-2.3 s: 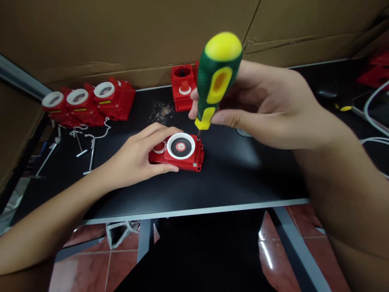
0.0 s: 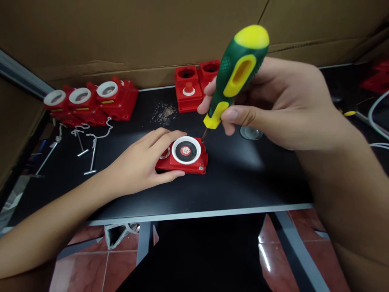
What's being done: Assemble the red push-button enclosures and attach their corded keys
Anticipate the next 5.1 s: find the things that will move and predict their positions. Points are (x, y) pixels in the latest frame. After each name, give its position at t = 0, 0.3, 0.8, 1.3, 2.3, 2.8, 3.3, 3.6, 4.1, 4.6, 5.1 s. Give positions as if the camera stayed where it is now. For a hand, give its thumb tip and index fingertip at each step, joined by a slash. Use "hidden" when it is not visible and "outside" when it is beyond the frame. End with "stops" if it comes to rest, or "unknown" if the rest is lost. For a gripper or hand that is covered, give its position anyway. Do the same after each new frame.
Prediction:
green and yellow screwdriver: (235, 80) (231, 83) (231, 80) (237, 83) (229, 86) (236, 81) (242, 84) (235, 88) (226, 83) (227, 85) (228, 86)
right hand: (207, 120)/(214, 100) (191, 135)/(219, 99) (209, 113)/(210, 87) (193, 118)/(204, 106) (195, 144)/(212, 110) (197, 136)/(210, 107) (203, 141)/(203, 114) (206, 138)/(210, 126) (187, 140)/(207, 114) unknown

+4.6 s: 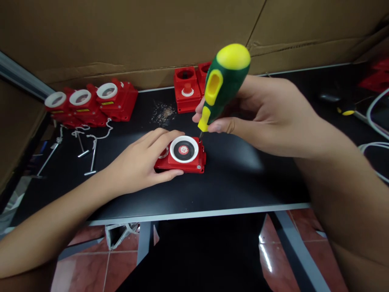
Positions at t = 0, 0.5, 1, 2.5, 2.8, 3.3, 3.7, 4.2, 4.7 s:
green and yellow screwdriver: (223, 86) (224, 88) hidden (233, 86) (230, 87) (213, 83) (218, 90) (220, 87) (217, 85)

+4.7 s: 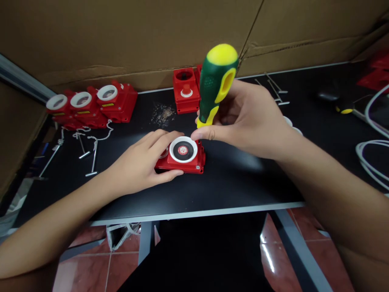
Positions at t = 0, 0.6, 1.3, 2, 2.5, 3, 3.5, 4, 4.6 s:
green and yellow screwdriver: (215, 86) (217, 85) (217, 83) (223, 86) (216, 84) (214, 95) (204, 108) (185, 122) (202, 99)
red push-button enclosure with white ring: (179, 156) (179, 156) (179, 156) (179, 155) (179, 155) (179, 154) (170, 137) (191, 183) (194, 177)
left hand: (181, 170)/(183, 140) (181, 171)/(182, 139) (181, 170)/(183, 139) (184, 172)/(184, 140) (182, 170)/(183, 140) (184, 170)/(184, 140) (168, 150)/(154, 113) (168, 162)/(191, 151) (180, 186)/(188, 166)
right hand: (180, 141)/(202, 117) (192, 136)/(212, 122) (177, 132)/(208, 120) (186, 145)/(196, 125) (179, 133)/(211, 124) (178, 140)/(201, 131) (190, 126)/(208, 133) (177, 134)/(189, 137) (190, 114)/(202, 115)

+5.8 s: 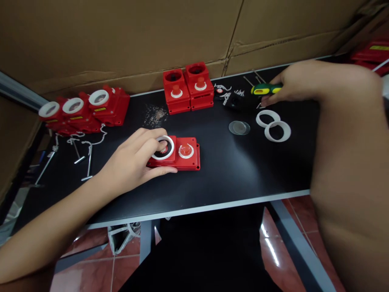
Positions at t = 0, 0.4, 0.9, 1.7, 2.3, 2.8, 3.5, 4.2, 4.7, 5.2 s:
green and yellow screwdriver: (269, 89) (265, 83) (247, 99) (199, 116) (193, 126) (208, 82) (225, 66) (219, 77) (202, 80) (214, 78)
red push-button enclosure with white ring: (174, 153) (173, 152) (173, 151) (172, 150) (171, 150) (172, 150) (178, 162) stops
small silver screw: hidden hidden hidden hidden hidden (187, 133) (193, 145) stops
left hand: (173, 170)/(163, 153) (171, 164)/(160, 151) (171, 163)/(165, 140) (172, 163)/(167, 134) (171, 163)/(170, 134) (172, 162)/(171, 136) (179, 180)/(180, 146) stops
right hand: (258, 109)/(267, 99) (246, 105)/(267, 95) (241, 109)/(252, 107) (186, 131)/(199, 128) (186, 140)/(190, 134) (195, 104)/(211, 110) (202, 74)/(207, 108) (185, 111)/(197, 121) (190, 132)/(186, 112) (177, 139)/(189, 126)

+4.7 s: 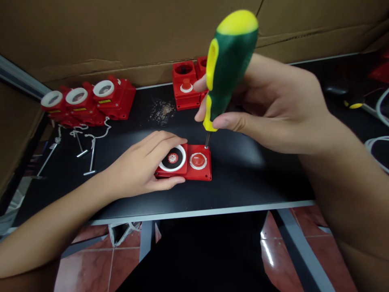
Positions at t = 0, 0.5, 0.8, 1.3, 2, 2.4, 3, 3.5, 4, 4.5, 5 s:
green and yellow screwdriver: (226, 71) (237, 70) (224, 69) (230, 76) (228, 70) (232, 69) (220, 71) (235, 78) (216, 79) (218, 78) (237, 79)
right hand: (204, 131)/(201, 109) (189, 138)/(201, 124) (204, 125)/(200, 114) (210, 133)/(194, 113) (199, 118)/(200, 100) (215, 130)/(207, 107) (205, 123)/(188, 111) (193, 138)/(191, 125) (205, 131)/(200, 113) (201, 131)/(207, 117) (189, 144)/(202, 118)

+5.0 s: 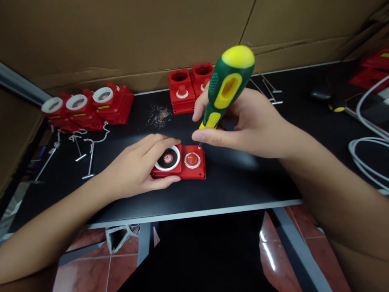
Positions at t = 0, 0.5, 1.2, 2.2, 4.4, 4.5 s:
green and yellow screwdriver: (225, 88) (215, 86) (214, 89) (224, 90) (219, 91) (217, 91)
right hand: (184, 147)/(196, 122) (204, 122)/(193, 104) (192, 134)/(197, 118) (190, 131)/(207, 105) (185, 162)/(210, 130) (179, 157)/(207, 126)

